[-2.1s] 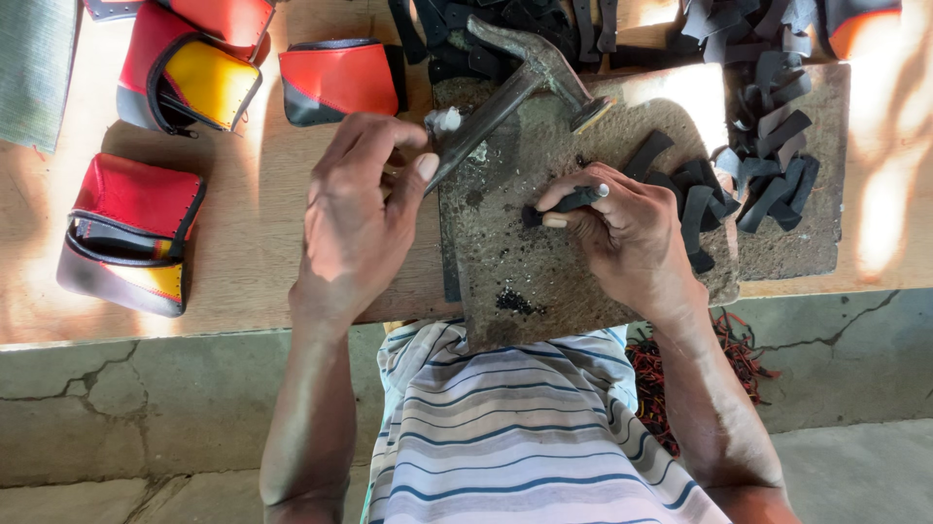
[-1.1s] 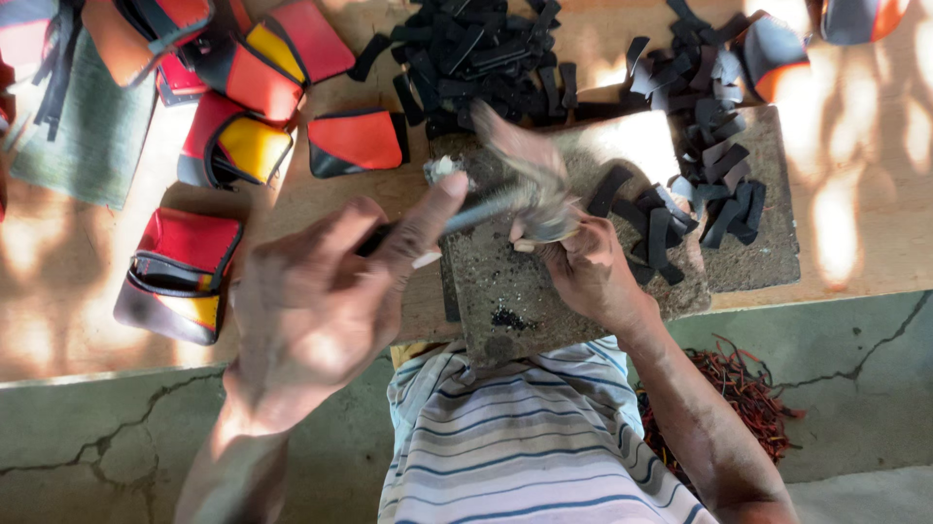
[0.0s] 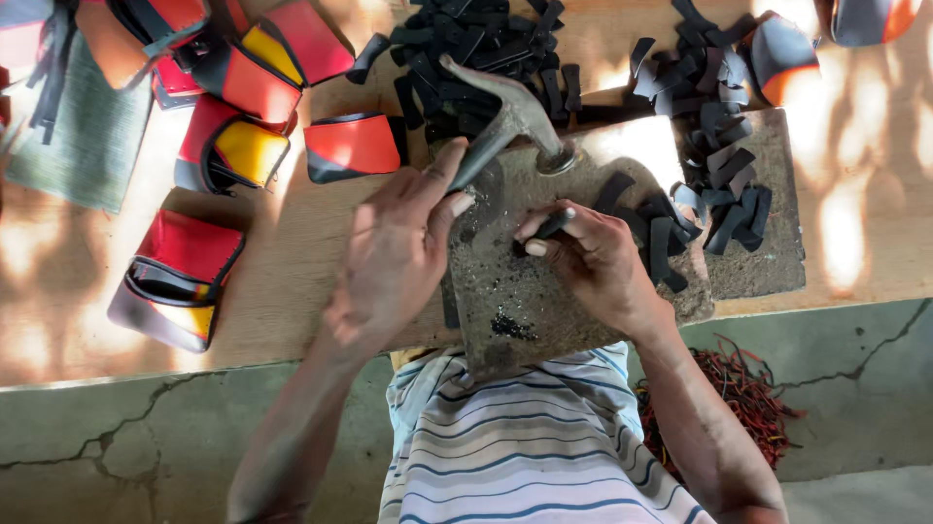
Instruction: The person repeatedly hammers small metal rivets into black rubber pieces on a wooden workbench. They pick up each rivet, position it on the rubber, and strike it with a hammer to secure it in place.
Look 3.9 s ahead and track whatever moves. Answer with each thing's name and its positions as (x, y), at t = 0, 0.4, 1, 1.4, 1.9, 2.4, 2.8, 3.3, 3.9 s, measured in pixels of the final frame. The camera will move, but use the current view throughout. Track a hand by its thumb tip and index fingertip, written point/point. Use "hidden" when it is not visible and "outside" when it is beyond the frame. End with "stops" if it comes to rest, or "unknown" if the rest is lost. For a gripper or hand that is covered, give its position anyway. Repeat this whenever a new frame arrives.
metal claw hammer: (484, 150) (481, 181) (460, 174) stops
dark metal punch tool: (553, 224) (553, 230) (613, 191) (644, 195) (692, 206) (647, 141) (514, 149) (486, 145) (487, 158)
small black rubber strip: (525, 247) (525, 247) (543, 241) (542, 237) hidden hidden hidden hidden hidden
left hand: (464, 205)/(462, 140) (484, 231)/(479, 191) (524, 257)/(519, 233) (526, 252)/(519, 225) (545, 155)/(544, 103) (610, 228)/(607, 207) (582, 287)/(574, 277) (569, 299)/(586, 261) (571, 286)/(591, 253)
right hand: (542, 248)/(526, 233) (534, 253)/(529, 233) (587, 199)/(592, 189) (624, 195)/(648, 183) (667, 195)/(681, 182) (634, 147)/(655, 131) (502, 165)/(499, 145) (468, 161)/(475, 142) (473, 164)/(475, 164)

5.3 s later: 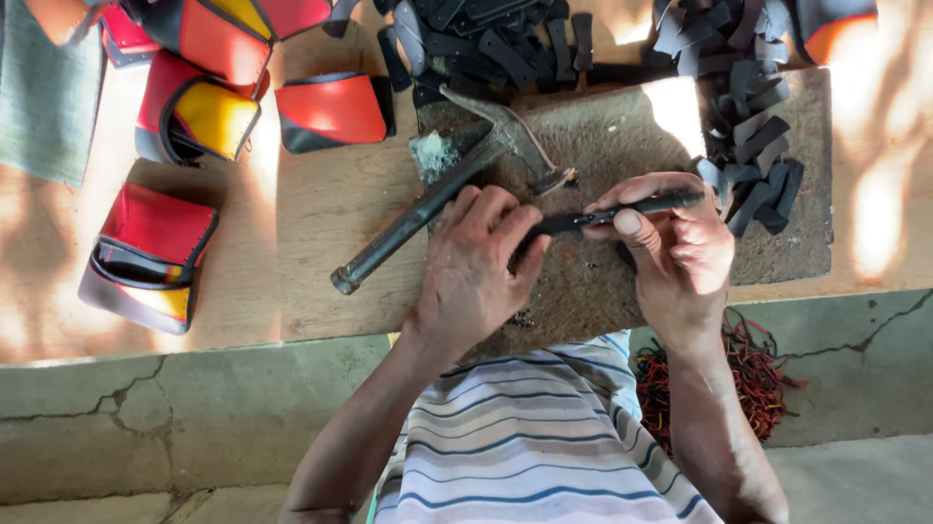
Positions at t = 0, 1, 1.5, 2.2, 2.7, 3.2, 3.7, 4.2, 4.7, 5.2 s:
dark metal punch tool: (641, 208) (608, 183) (594, 179) (589, 177) (581, 186) (581, 183) stops
small black rubber strip: (554, 226) (542, 199) (529, 191) (529, 191) (529, 191) (529, 191) (529, 191) (529, 191) (529, 198) (527, 200)
left hand: (544, 243)/(533, 222) (511, 344)/(533, 249) (528, 227)/(514, 140) (468, 203)/(451, 129) (463, 199)/(462, 141) (477, 198)/(481, 145) (495, 199)/(497, 174) (519, 238)/(492, 214) (520, 260)/(516, 221) (519, 275)/(489, 276)
right hand: (617, 217)/(626, 200) (575, 190)/(584, 177) (559, 184)/(571, 173) (554, 182)/(562, 170) (553, 191)/(554, 184) (552, 186)/(549, 178) (548, 187)/(549, 176) stops

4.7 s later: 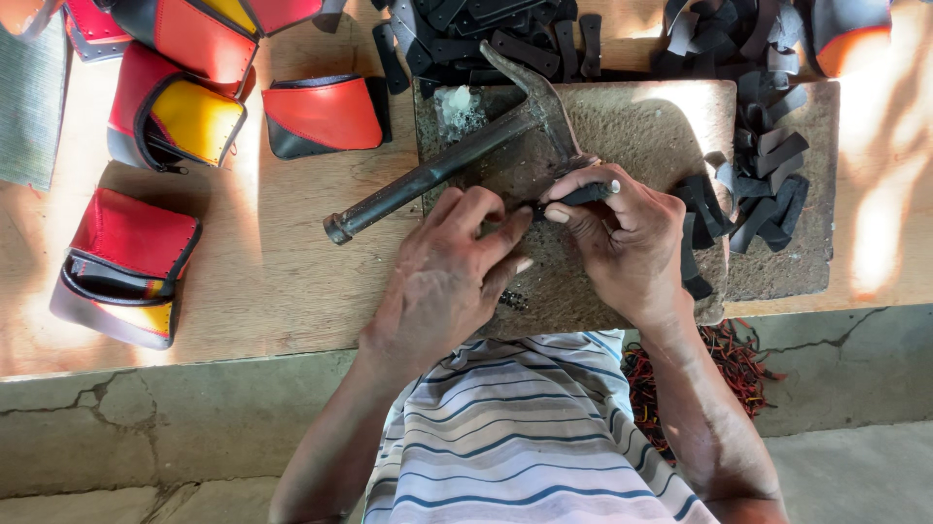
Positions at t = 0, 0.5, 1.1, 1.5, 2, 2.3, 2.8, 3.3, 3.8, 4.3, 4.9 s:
metal claw hammer: (465, 150) (465, 150) (463, 152) (422, 69) (459, 167) (472, 156) (556, 223) (539, 248) (522, 180) (514, 93) (483, 109)
dark metal punch tool: (585, 194) (584, 193) (568, 195) (567, 202) (573, 206) (566, 210) (566, 202) (561, 215) (566, 225) (631, 179) (705, 157)
small black rubber strip: (535, 211) (530, 209) (530, 209) (530, 209) (530, 209) (530, 209) (530, 209) (530, 209) (540, 208) (552, 207) (554, 199)
left hand: (525, 274)/(522, 234) (524, 289)/(494, 290) (453, 184)/(421, 161) (393, 176)/(366, 145) (400, 209)/(398, 148) (384, 209)/(428, 136) (390, 271)/(496, 244) (355, 295)/(500, 244) (406, 229)/(513, 181) (483, 143)/(497, 90) (567, 179)/(557, 180)
right hand: (548, 202)/(557, 188) (551, 202)/(555, 191) (570, 211)/(545, 198) (568, 214)/(543, 202) (564, 216)/(542, 212) (562, 222)/(539, 216) (565, 215)/(542, 207) (557, 222)/(544, 219) (568, 223)/(548, 208) (597, 191)/(592, 181) (680, 153)/(677, 148)

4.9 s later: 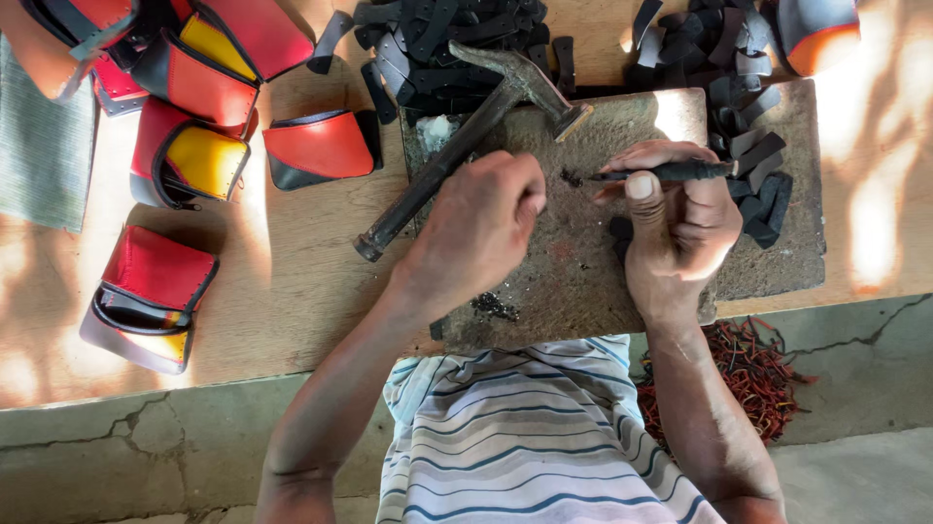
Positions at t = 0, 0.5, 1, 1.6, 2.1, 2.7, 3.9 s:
metal claw hammer: (464, 141) (464, 141) (464, 141) (464, 141) (459, 145) (459, 146) (386, 77)
dark metal punch tool: (663, 173) (652, 173) (585, 202) (547, 215) (542, 222) (541, 223) (534, 228)
small black rubber strip: (535, 220) (537, 214) (521, 229) (505, 237) stops
left hand: (542, 201)/(533, 202) (502, 216)/(514, 200) (508, 248)/(499, 222) (478, 263)/(473, 218) (394, 233)/(385, 212) (388, 228)/(382, 207) (356, 198)/(332, 155)
right hand: (638, 171)/(637, 166) (627, 174)/(626, 173) (553, 212)/(555, 196) (517, 228)/(512, 219) (522, 230)/(507, 226) (521, 232)/(507, 227) (543, 245)/(505, 234)

